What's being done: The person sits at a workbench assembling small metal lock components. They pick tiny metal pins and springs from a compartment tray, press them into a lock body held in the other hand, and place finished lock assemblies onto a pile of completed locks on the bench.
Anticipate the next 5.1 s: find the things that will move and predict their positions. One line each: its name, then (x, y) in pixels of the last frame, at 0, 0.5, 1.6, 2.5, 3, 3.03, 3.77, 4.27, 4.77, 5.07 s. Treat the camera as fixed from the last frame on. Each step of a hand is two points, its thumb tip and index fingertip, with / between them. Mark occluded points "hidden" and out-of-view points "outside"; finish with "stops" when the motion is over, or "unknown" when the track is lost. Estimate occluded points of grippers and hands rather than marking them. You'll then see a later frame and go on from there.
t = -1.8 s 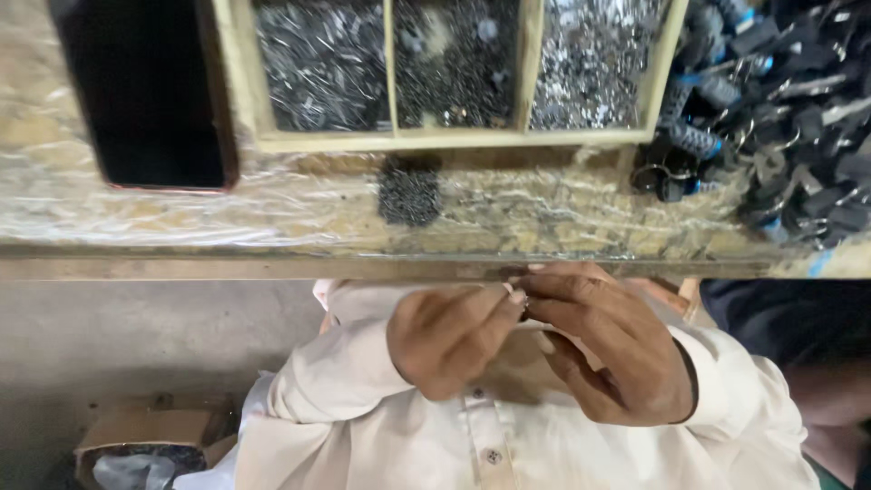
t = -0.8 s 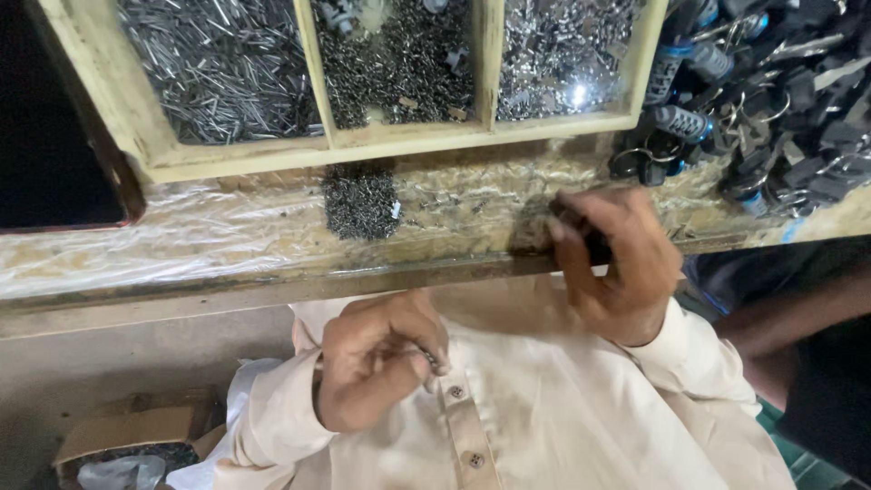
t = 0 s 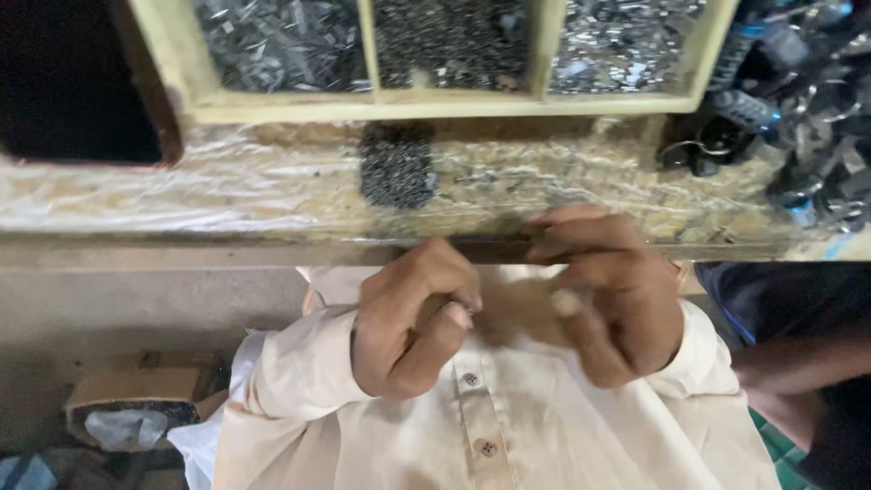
small metal lock plate: (470, 309) (512, 296) (455, 242) (492, 271) (512, 275) (511, 277) (473, 266) (471, 290) (505, 301) hidden
grey lock cylinder: hidden hidden hidden hidden hidden hidden hidden (499, 182) (533, 290) (533, 305)
left hand: (457, 304)/(469, 296) (493, 310)/(490, 298) (447, 250)/(447, 235) (480, 278)/(482, 269) (502, 280)/(507, 271) (502, 282)/(506, 272) (461, 272)/(464, 261) (463, 296)/(464, 283) (488, 301)/(490, 300) (510, 313)/(504, 301)
right hand: (568, 281)/(567, 266) (531, 291)/(526, 287) (398, 48)/(387, 20) (530, 271)/(527, 272) (532, 274)/(548, 271) (527, 275)/(544, 269) (646, 79)/(681, 5) (523, 196)/(472, 133) (542, 287)/(543, 264) (544, 304)/(532, 271)

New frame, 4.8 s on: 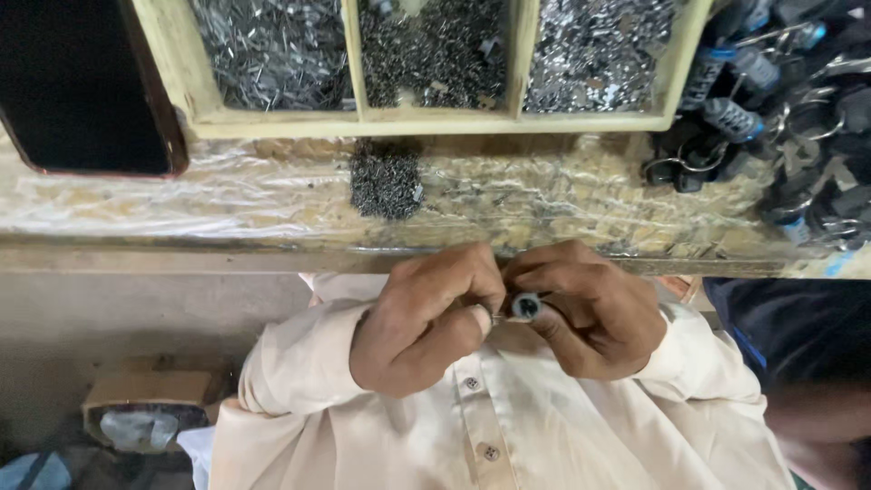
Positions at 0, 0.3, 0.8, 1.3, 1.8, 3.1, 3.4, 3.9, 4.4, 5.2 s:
grey lock cylinder: (525, 306) (528, 321) (518, 325) (483, 300) hidden (461, 225) (441, 233) (478, 267) (487, 258) (470, 266)
left hand: (475, 315)/(478, 315) (498, 329)/(492, 317) (490, 332)/(478, 320) (498, 312)/(491, 285) (451, 265)/(447, 251) (455, 230)/(441, 232) (446, 240)/(430, 246) (475, 283)/(467, 276) (485, 275)/(480, 273) (469, 283)/(454, 280)
right hand: (535, 303)/(535, 281) (541, 321)/(527, 287) (553, 308)/(555, 298) (497, 285)/(502, 232) (457, 272)/(484, 254) (513, 244)/(497, 223) (481, 289)/(451, 243) outside outside (535, 270)/(538, 227)

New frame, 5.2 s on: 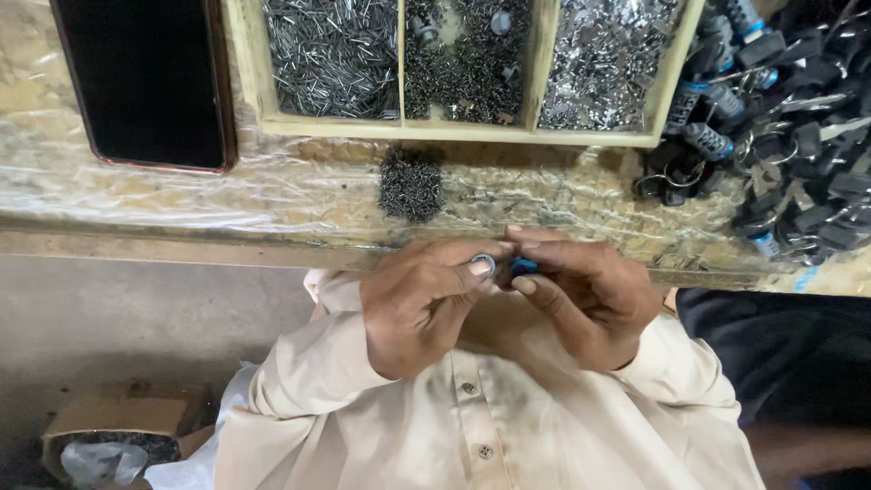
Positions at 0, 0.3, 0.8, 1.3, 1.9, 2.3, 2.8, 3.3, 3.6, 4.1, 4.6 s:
grey lock cylinder: (483, 265) (492, 290) (488, 312) (484, 332) (520, 267) hidden hidden hidden hidden hidden hidden
blue lock cap: (523, 267) (501, 291) (471, 336) (496, 337) (530, 269) (534, 275) hidden hidden hidden hidden hidden
bunch of black-headed keys with lock cylinders: (674, 171) (674, 171) (674, 171) (674, 171) (672, 222) (608, 226) (690, 186) hidden hidden hidden hidden
left hand: (480, 283)/(470, 276) (485, 288)/(476, 277) (468, 333)/(483, 296) (504, 343)/(508, 321) (517, 284)/(534, 252) (514, 277)/(530, 244) (504, 277)/(491, 214) (498, 293)/(486, 250) (491, 303)/(485, 263) (451, 319)/(457, 309) (458, 310)/(451, 294)
right hand: (537, 276)/(542, 235) (511, 302)/(523, 270) (482, 331)/(495, 323) (629, 240)/(637, 198) (653, 275)/(656, 254) (616, 300)/(624, 279) (684, 190)/(670, 158) (661, 157)/(654, 140) (612, 193)/(599, 174) (537, 268)/(553, 241) (546, 218)/(542, 208)

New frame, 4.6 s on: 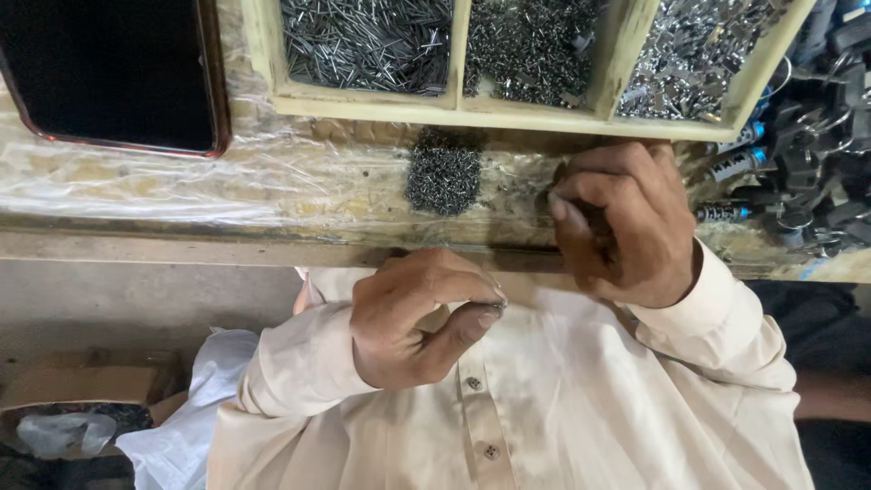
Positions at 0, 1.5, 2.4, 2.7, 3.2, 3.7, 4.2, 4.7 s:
small metal lock plate: (495, 306) (526, 301) (536, 304) (540, 304) (487, 269) (491, 264) (487, 275) (475, 277)
left hand: (491, 311)/(486, 296) (516, 309)/(513, 292) (522, 310)/(520, 299) (518, 311)/(517, 295) (464, 275)/(460, 264) (477, 272)/(477, 258) (471, 277)/(472, 273) (463, 276)/(466, 268)
right hand: (579, 207)/(581, 199) (560, 292)/(556, 287) (553, 295)/(557, 290) (555, 289)/(560, 284) (475, 131)/(440, 101) (466, 70)/(453, 42) (572, 227)/(565, 230) (591, 257)/(610, 259)

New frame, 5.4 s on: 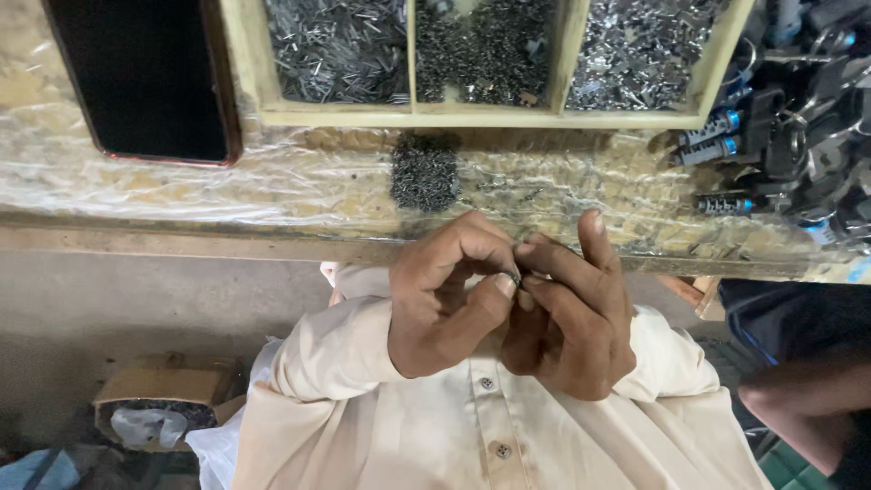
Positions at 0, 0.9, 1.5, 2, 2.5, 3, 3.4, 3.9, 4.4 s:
small metal lock plate: (514, 278) (526, 298) (496, 280) (502, 281) (494, 310) hidden hidden hidden hidden
grey lock cylinder: hidden hidden hidden hidden (539, 295) (526, 327) (522, 294) (518, 298) (511, 273)
left hand: (504, 281)/(507, 273) (513, 299)/(516, 283) (488, 277)/(490, 266) (484, 284)/(490, 267) (486, 303)/(492, 296) (482, 333)/(473, 325) (506, 298)/(503, 274) (501, 312)/(501, 300) (500, 291)/(495, 291)
right hand: (555, 282)/(558, 281) (539, 295)/(547, 290) (671, 105)/(691, 63) outside (542, 297)/(538, 262) (558, 319)/(525, 283) (578, 286)/(559, 272) (687, 72)/(671, 38) outside

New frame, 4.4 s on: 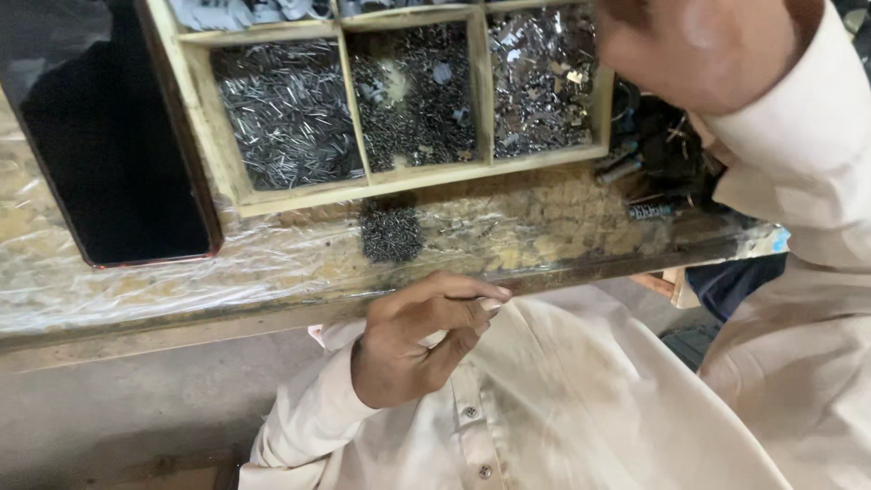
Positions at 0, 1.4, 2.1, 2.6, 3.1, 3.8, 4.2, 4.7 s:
grey lock cylinder: (486, 305) hidden hidden (517, 311) hidden hidden hidden hidden
blue lock cap: hidden (487, 318) (537, 346) (528, 313) (521, 293) hidden hidden hidden
bunch of black-headed keys with lock cylinders: hidden hidden hidden (741, 238) (604, 227) (619, 204) (629, 188) (629, 188)
small metal lock plate: hidden hidden hidden hidden hidden hidden (502, 337) (483, 327)
left hand: (480, 323)/(475, 324) (467, 322)/(454, 302) (544, 359)/(543, 326) (524, 312)/(535, 285) (507, 301)/(509, 274) (506, 324)/(484, 281) (529, 361)/(508, 310) (469, 335)/(478, 322)
right hand: (600, 30)/(590, 26) (509, 329)/(514, 296) (570, 364)/(578, 344) (657, 276)/(673, 256) (597, 305)/(602, 291) (591, 144)/(574, 122) (553, 303)/(555, 288) (531, 268)/(525, 235)

